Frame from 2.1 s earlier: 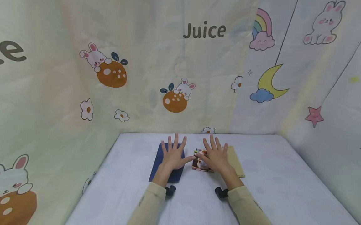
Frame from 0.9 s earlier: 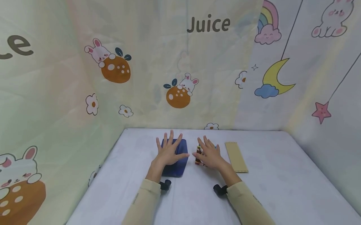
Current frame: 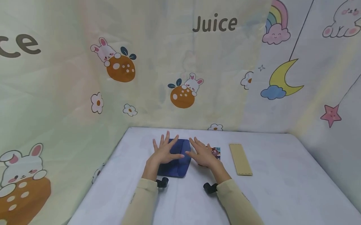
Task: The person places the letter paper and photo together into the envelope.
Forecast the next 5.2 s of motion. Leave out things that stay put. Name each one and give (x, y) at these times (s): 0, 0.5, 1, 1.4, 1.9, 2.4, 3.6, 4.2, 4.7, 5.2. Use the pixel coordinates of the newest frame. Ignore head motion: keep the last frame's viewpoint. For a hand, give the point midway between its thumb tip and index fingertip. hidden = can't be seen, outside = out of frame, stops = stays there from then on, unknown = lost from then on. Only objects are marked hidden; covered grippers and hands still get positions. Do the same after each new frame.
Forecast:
left hand: (182, 147) (181, 153) (182, 155) (184, 155) (183, 159) (181, 160) (178, 168) (177, 167) (175, 165) (176, 163)
right hand: (189, 146) (186, 159) (186, 162) stops

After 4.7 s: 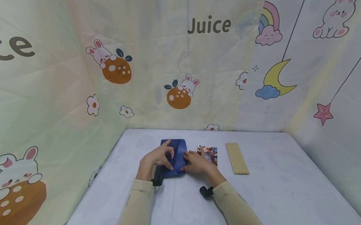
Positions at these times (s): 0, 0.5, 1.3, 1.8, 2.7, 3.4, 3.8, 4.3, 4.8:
right hand: (183, 163) (184, 163) (184, 161) (189, 154) (200, 150) (204, 153) (206, 153) stops

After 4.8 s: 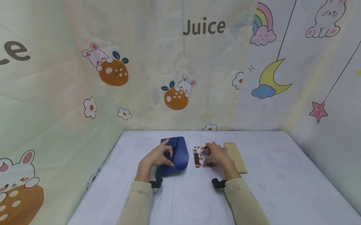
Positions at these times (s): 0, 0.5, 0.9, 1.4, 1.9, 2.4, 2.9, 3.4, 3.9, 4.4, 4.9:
colorful cartoon photo: (204, 157) (203, 157) (202, 156) (202, 146) (197, 143) (194, 145) (189, 149) (185, 152) (182, 153) (180, 153) (178, 153)
right hand: (207, 153) (206, 155) (206, 149) (207, 143) (204, 140) (200, 141) (196, 144) (191, 147) (188, 150) (184, 150) (183, 150)

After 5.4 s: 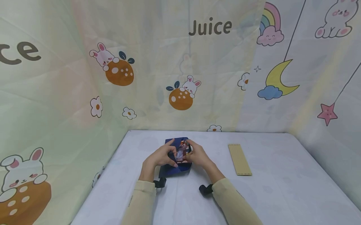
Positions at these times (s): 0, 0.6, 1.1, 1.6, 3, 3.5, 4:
right hand: (186, 149) (185, 150) (183, 151) (181, 153) (180, 156) (181, 155) (183, 155)

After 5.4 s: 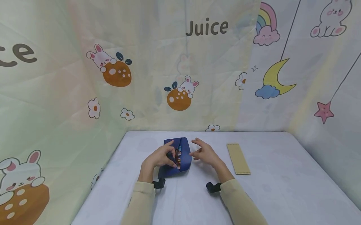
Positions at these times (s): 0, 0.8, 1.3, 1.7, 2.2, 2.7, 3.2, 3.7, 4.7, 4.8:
right hand: (192, 148) (203, 145) (209, 142) (213, 141) (219, 140) (224, 140) (229, 140) (232, 142) (237, 148) (237, 148)

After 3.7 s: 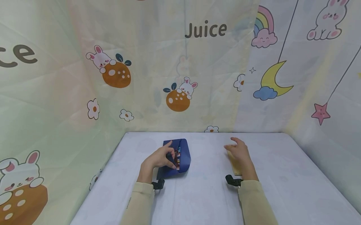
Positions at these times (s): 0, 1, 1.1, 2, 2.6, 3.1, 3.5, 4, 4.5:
folded tan letter paper: (236, 160) (235, 159) (235, 160) (234, 158) (223, 147) (220, 143) (218, 141) (212, 141) (209, 140)
right hand: (231, 142) (236, 149) (236, 149) (234, 150) (227, 143) (226, 140) (224, 138) (219, 137) (215, 138)

